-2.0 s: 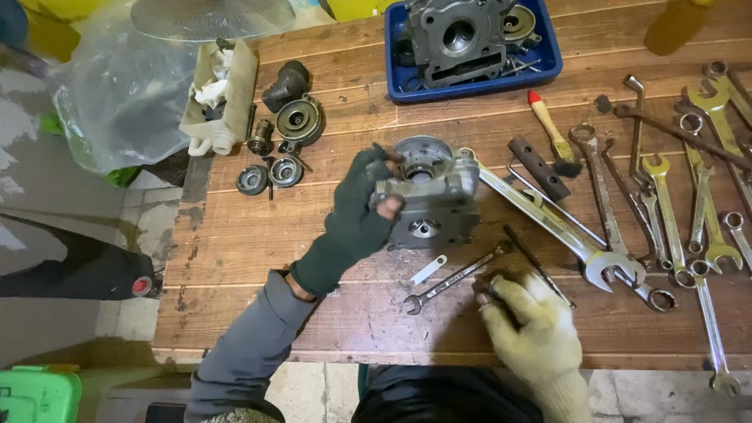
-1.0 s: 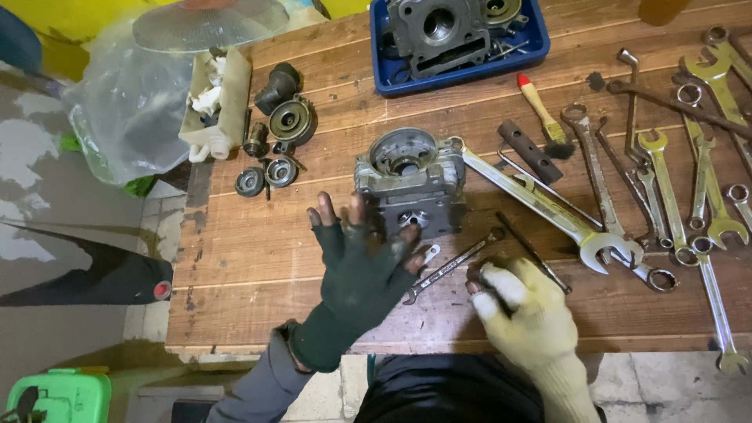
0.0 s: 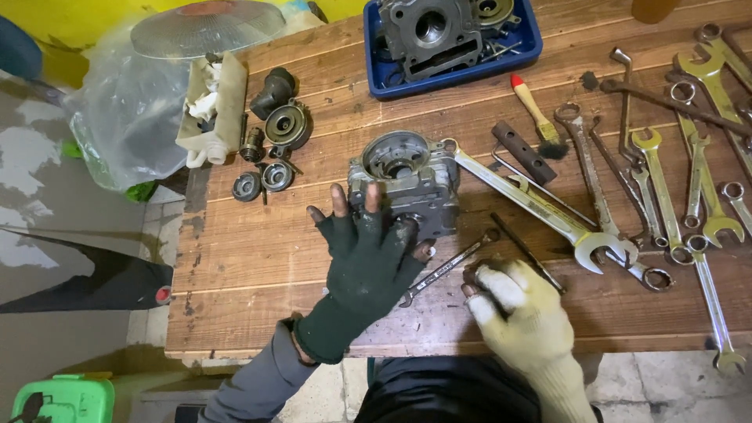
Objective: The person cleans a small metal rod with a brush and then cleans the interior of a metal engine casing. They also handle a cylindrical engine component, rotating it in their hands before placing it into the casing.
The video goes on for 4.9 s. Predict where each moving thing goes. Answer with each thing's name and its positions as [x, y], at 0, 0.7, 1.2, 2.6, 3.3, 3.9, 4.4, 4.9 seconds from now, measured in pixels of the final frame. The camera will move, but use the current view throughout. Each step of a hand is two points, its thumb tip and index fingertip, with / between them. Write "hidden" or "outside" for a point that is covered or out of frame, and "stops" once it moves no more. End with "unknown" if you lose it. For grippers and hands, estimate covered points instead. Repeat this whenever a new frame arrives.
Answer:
wooden brush with red tip: [536, 114] [536, 114] [536, 114] [536, 114] [536, 114] [536, 114] [536, 114] [557, 99]
small metal valve rod: [263, 192] [263, 192] [263, 192] hidden hidden [401, 292] [427, 286] [425, 290]
left hand: [429, 249]/[409, 220] [429, 253]/[414, 215] [426, 269]/[406, 232] [267, 162]/[269, 167] [254, 188]/[262, 173] [371, 277]/[389, 268] [424, 292]/[427, 288] [400, 297]/[409, 285]
right hand: [472, 290]/[476, 272] [475, 295]/[478, 272] [477, 295]/[479, 271] [474, 286]/[481, 268] [515, 149]/[533, 137] [516, 146]/[527, 119] [524, 140]/[533, 128] [566, 110]/[588, 97]

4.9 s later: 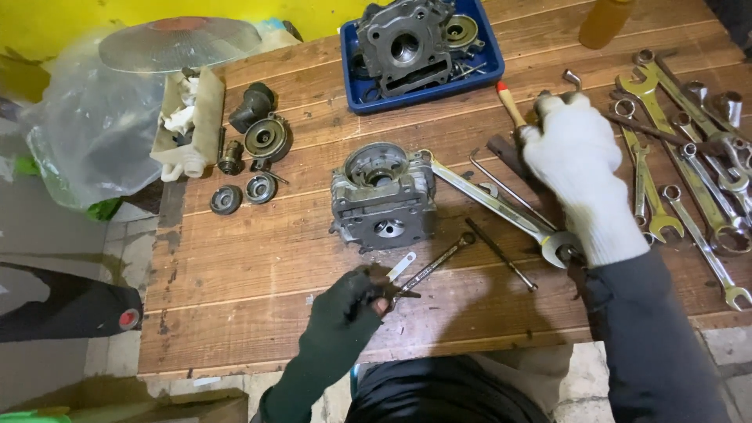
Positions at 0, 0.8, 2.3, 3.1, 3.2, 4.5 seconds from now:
wooden brush with red tip: [515, 114] [542, 114] [443, 297] [456, 298] [461, 289] [439, 304]
small metal valve rod: [403, 294] [414, 276] [401, 276] [394, 288] [395, 286] [396, 276]
left hand: [380, 301]/[388, 289] [403, 305]/[401, 289] [395, 302]/[407, 264] [385, 303]/[394, 297] [387, 297]/[393, 302] [377, 281]/[375, 293]
right hand: [524, 124]/[542, 113] [537, 140]/[548, 112] [424, 297]/[434, 292] [426, 301]/[427, 293] [424, 294]/[427, 288] [410, 315]/[406, 313]

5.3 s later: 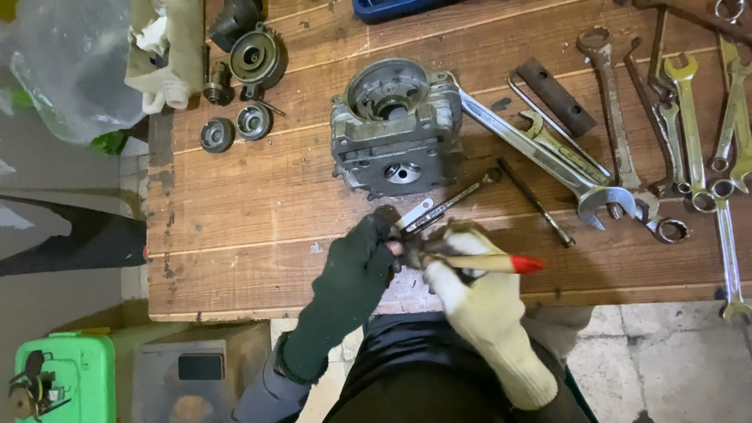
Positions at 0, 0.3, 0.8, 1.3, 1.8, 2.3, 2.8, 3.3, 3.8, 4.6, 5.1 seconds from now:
wooden brush with red tip: [475, 261] [481, 259] [476, 255] [491, 261] [488, 242] [480, 249] [478, 261] [482, 256] [477, 247] [516, 246] [530, 236]
small metal valve rod: [414, 241] [413, 241] [418, 236] [418, 235] [425, 231] [418, 234] [421, 232] [420, 233] [418, 234] [430, 244] [444, 243]
left hand: [391, 235]/[399, 234] [397, 243]/[405, 244] [411, 251]/[407, 252] [404, 240]/[411, 257] [403, 233]/[409, 274] [413, 244]/[408, 269] [402, 240]/[406, 275] [408, 253]/[405, 274] [406, 239]/[404, 282] [408, 261]/[433, 279] [418, 262]/[419, 261]
right hand: [428, 258]/[424, 253] [430, 261]/[430, 249] [435, 245]/[442, 250] [440, 251]/[450, 248] [450, 233]/[473, 216] [434, 244]/[443, 243] [437, 257]/[437, 247] [434, 253]/[433, 243] [443, 242]/[450, 241] [458, 245]/[462, 225] [469, 231]/[476, 216]

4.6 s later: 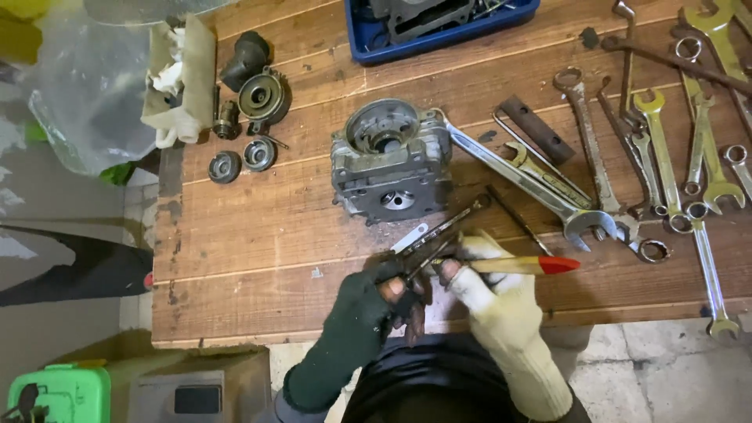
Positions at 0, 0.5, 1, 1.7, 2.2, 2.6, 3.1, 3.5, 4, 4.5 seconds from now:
wooden brush with red tip: [505, 266] [518, 257] [517, 274] [519, 306] [526, 326] [546, 275] [543, 264] [519, 314] [531, 286] [549, 272]
small metal valve rod: [423, 264] [436, 264] [436, 268] [425, 255] [429, 257] [435, 268] [442, 273] [425, 264] [431, 261] [439, 272]
left hand: [402, 281]/[427, 298] [413, 282]/[414, 282] [424, 287]/[422, 269] [407, 279]/[411, 267] [404, 282]/[406, 268] [403, 289]/[416, 278] [417, 291]/[422, 273] [408, 274]/[421, 282] [414, 288]/[422, 278] [412, 295]/[425, 279]
right hand: [451, 266]/[455, 247] [461, 253]/[468, 239] [457, 259]/[467, 253] [455, 286]/[460, 274] [517, 276]/[504, 267] [485, 271]/[497, 248] [479, 256]/[493, 246] [452, 289]/[491, 258] [486, 248]/[499, 252] [508, 241]/[520, 237]

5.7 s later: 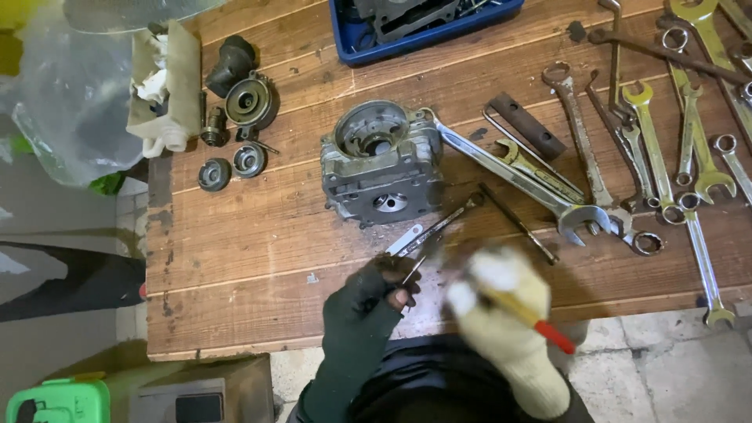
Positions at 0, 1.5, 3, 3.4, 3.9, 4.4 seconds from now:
wooden brush with red tip: [512, 305] [525, 286] [434, 212] [405, 210] stops
small metal valve rod: [415, 268] [429, 265] [386, 243] [381, 245] [362, 246] [300, 223]
left hand: [403, 292]/[404, 278] [400, 291]/[412, 279] [367, 269]/[384, 257] [361, 272]/[376, 265] [340, 278]/[347, 257] [285, 253]/[299, 251]
right hand: [454, 285]/[473, 268] [518, 247]/[533, 239] [463, 240]/[502, 195] [467, 251]/[504, 208] [473, 263]/[496, 243] [474, 261]/[497, 252]

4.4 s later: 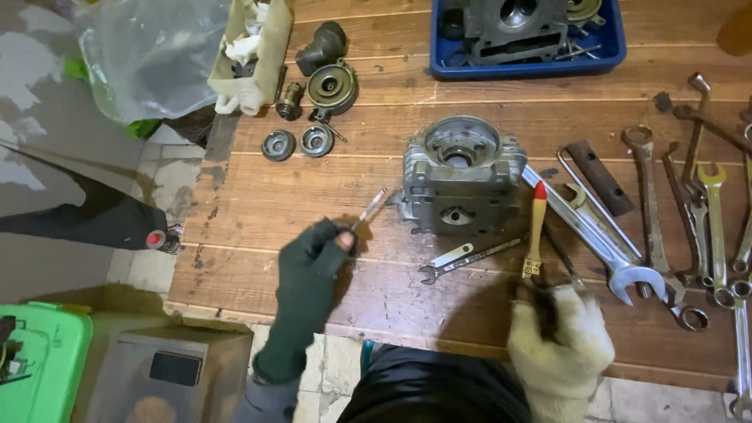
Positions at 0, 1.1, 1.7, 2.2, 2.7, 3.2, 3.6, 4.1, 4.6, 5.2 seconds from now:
grey metal engine casing (cylinder head): [462, 176] [462, 176] [467, 187] [472, 227] [469, 238] [470, 238] [471, 239] [474, 228] [472, 215] [478, 232]
small metal valve rod: [367, 213] [348, 129] [354, 134] stops
left hand: [346, 238]/[357, 240] [357, 153]/[355, 132] [449, 231]/[462, 149] [459, 277]/[440, 195] [453, 295]/[436, 210] [452, 298]/[438, 210] [454, 296]/[441, 211] [469, 284]/[444, 210] [456, 267]/[440, 177] [464, 279]/[447, 210]
right hand: [523, 292]/[551, 289] [514, 292]/[543, 282] [479, 229]/[489, 176] [489, 273]/[508, 243] [491, 283]/[503, 254] [488, 282]/[505, 255] [487, 282]/[504, 256] [490, 275]/[510, 239] [573, 307]/[597, 256] [543, 306]/[566, 279]

